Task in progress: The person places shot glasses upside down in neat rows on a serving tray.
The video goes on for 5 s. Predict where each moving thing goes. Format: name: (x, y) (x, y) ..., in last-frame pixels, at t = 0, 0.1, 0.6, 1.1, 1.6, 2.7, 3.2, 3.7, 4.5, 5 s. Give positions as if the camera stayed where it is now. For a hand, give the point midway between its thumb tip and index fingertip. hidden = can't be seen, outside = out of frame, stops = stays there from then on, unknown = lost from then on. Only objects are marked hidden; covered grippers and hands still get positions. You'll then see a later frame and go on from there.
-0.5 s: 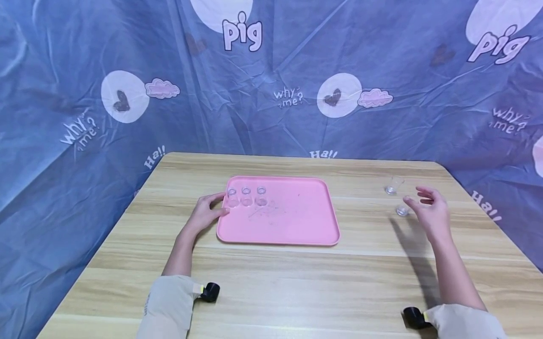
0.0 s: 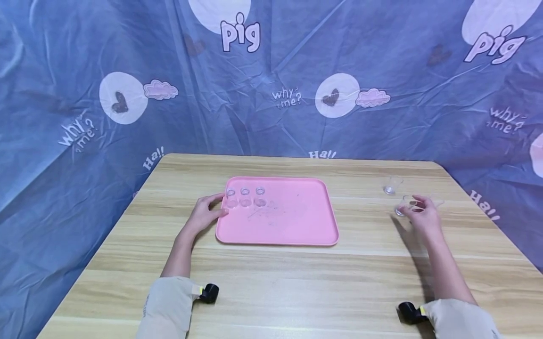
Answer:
clear shot glass: (402, 206) (402, 206) (403, 206) (403, 206) (405, 206) (388, 197) (362, 190) (336, 186) (306, 185) (296, 188)
right hand: (416, 202) (414, 203) (410, 211) (410, 212) (410, 213) (393, 200) (366, 194) (341, 191) (310, 191) (301, 193)

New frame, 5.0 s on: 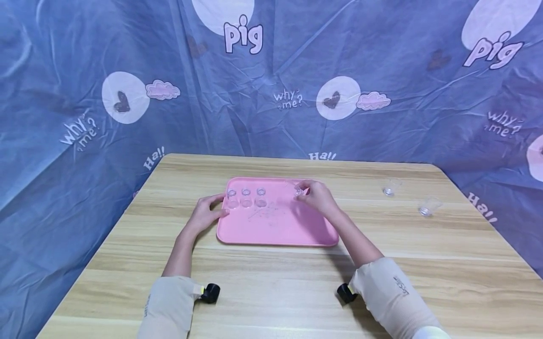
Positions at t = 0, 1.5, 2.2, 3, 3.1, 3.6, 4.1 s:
clear shot glass: (297, 189) (281, 195) stops
right hand: (302, 194) (285, 189) (281, 192) (300, 181) (310, 178) (373, 167) (438, 170)

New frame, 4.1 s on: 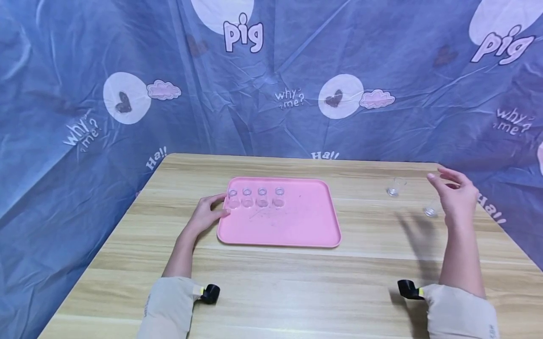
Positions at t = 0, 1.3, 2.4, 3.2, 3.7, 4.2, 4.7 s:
clear shot glass: (434, 208) (433, 208) (433, 208) (432, 189) (412, 179) (383, 181) (357, 186)
right hand: (443, 170) (440, 212) (441, 216) (436, 194) (417, 186) (389, 186) (363, 190)

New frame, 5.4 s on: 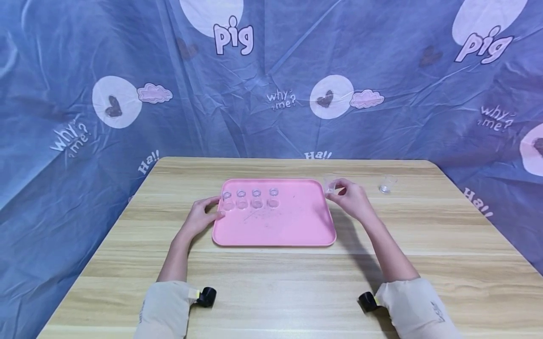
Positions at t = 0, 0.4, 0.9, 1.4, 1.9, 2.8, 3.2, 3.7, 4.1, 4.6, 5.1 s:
clear shot glass: (330, 185) (314, 186) (306, 185) (302, 186) (296, 188) (290, 197) stops
right hand: (335, 192) (322, 193) (314, 189) (311, 185) (300, 183) (293, 191) (295, 191) (296, 189) (327, 170) (388, 165) (409, 177)

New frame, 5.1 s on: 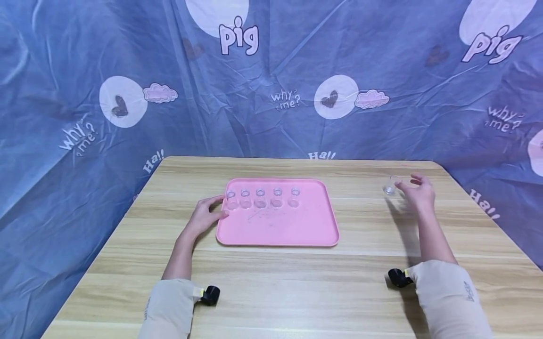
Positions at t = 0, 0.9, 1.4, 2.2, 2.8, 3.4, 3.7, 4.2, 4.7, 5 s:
clear shot glass: (391, 186) (390, 186) (390, 185) (390, 185) (391, 186) (387, 183) (378, 181) (362, 178) (343, 177) (333, 176)
right hand: (414, 178) (403, 185) (399, 187) (398, 190) (398, 190) (391, 187) (384, 185) (368, 181) (348, 181) (338, 182)

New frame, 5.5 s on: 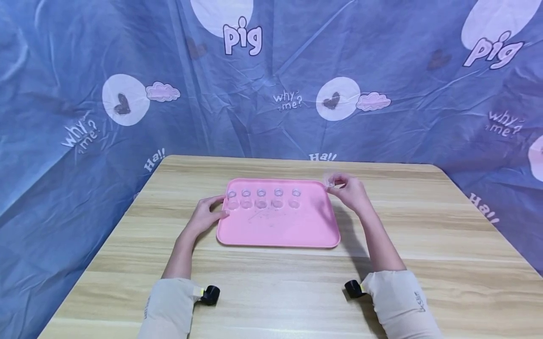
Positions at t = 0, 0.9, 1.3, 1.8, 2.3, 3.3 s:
clear shot glass: (329, 180) (327, 179) (326, 181) (325, 186) (323, 189) (314, 198)
right hand: (335, 186) (339, 184) (340, 184) (337, 181) (331, 184) (321, 193)

